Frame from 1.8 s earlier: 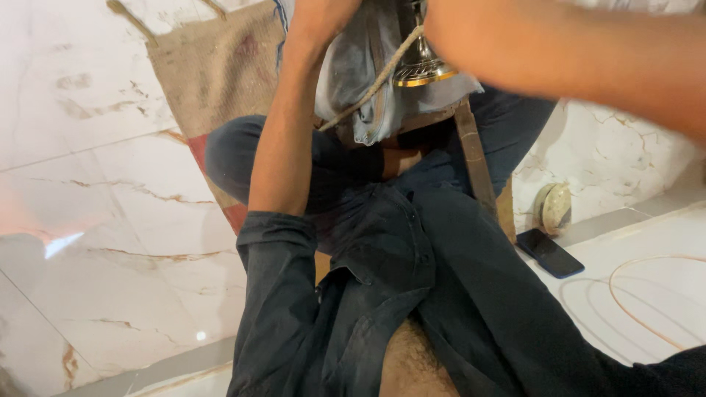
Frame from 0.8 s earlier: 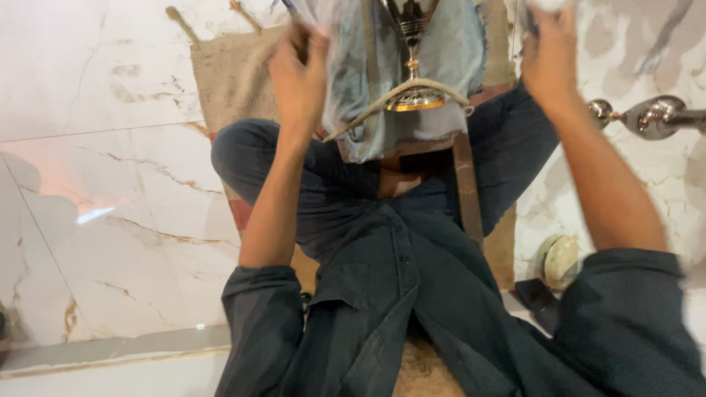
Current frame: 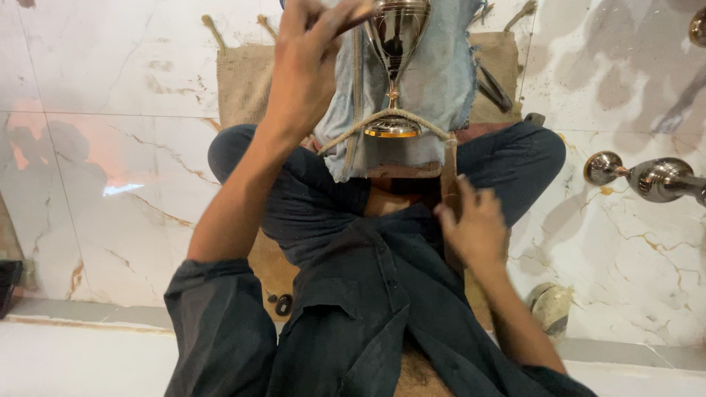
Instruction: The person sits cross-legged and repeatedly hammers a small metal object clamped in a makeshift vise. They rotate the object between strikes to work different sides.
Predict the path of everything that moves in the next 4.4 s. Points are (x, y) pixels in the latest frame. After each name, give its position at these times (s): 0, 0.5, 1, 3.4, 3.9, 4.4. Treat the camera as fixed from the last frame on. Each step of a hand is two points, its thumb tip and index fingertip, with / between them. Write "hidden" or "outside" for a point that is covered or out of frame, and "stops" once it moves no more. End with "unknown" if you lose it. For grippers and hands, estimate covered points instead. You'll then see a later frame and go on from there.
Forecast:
wooden mallet stick: (450, 201) (566, 153) (559, 44) (607, 37) hidden hidden
small metal chisel: (351, 18) (428, 3) (441, 2) hidden hidden hidden
left hand: (332, 45)/(342, 12) (433, 17)/(427, 9) (428, 19)/(431, 6) unknown
right hand: (448, 206)/(467, 178) (495, 186)/(564, 155) (574, 102)/(621, 26) (602, 85)/(643, 12) (594, 75)/(617, 8) (585, 80)/(606, 22)

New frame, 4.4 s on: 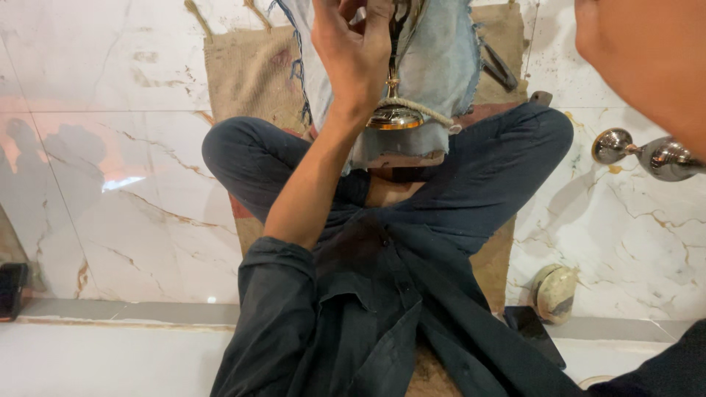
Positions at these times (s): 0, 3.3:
left hand: outside (387, 17)/(379, 14)
right hand: (598, 55)/outside (570, 93)/(595, 38)

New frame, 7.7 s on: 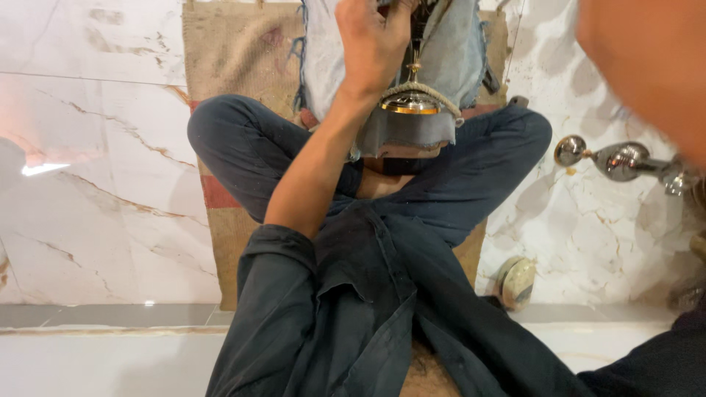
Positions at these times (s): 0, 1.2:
right hand: (612, 50)/outside (570, 27)/(593, 8)

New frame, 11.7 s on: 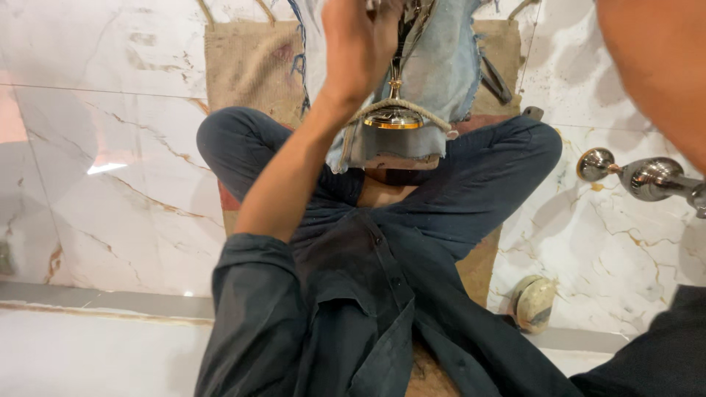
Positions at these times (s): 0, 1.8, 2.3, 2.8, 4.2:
wooden mallet stick: hidden (520, 51) hidden hidden (492, 65)
right hand: (611, 53)/(623, 36) (543, 90)/(565, 40) (658, 43)/(662, 36) (631, 57)/(641, 29) (446, 117)/(484, 60)

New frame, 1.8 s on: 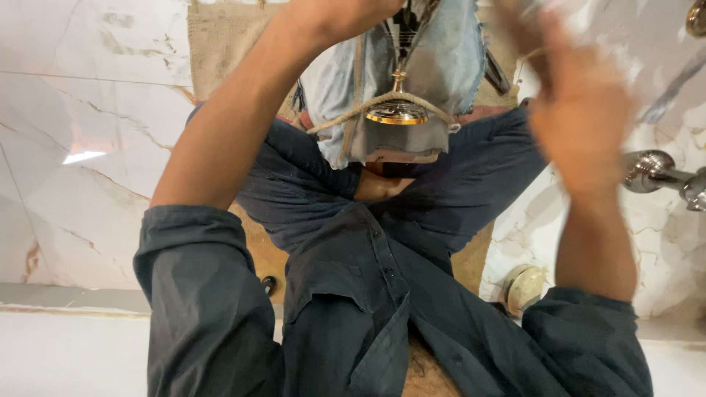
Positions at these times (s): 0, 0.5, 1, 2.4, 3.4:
wooden mallet stick: (525, 39) hidden hidden (499, 53) outside
small metal chisel: hidden hidden hidden (339, 23) outside
right hand: (546, 80)/(573, 28) (663, 33)/(667, 26) (640, 47)/(652, 18) (448, 108)/(490, 49) (592, 29)/outside

